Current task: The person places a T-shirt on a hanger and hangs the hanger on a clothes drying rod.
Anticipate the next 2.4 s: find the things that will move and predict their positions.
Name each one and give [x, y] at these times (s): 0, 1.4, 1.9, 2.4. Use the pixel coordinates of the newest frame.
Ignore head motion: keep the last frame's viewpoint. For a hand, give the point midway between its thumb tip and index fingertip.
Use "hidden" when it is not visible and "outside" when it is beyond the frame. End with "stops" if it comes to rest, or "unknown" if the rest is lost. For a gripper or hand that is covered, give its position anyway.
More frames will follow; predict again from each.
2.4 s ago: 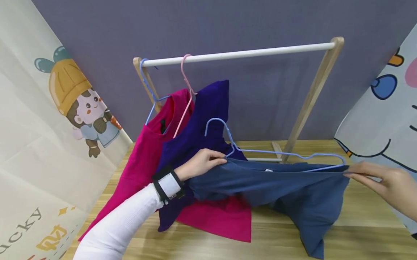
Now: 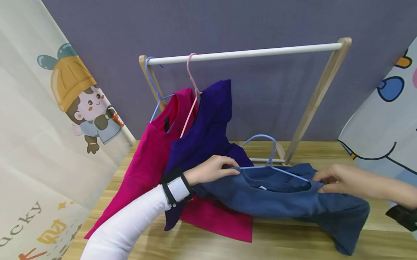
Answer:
dark slate-blue T-shirt: [283, 201] [280, 184] [293, 162] hidden
light blue plastic hanger: [270, 166] [292, 138] [305, 92] hidden
left hand: [242, 174] [231, 147] [231, 158] unknown
right hand: [320, 193] [331, 214] [316, 155] unknown

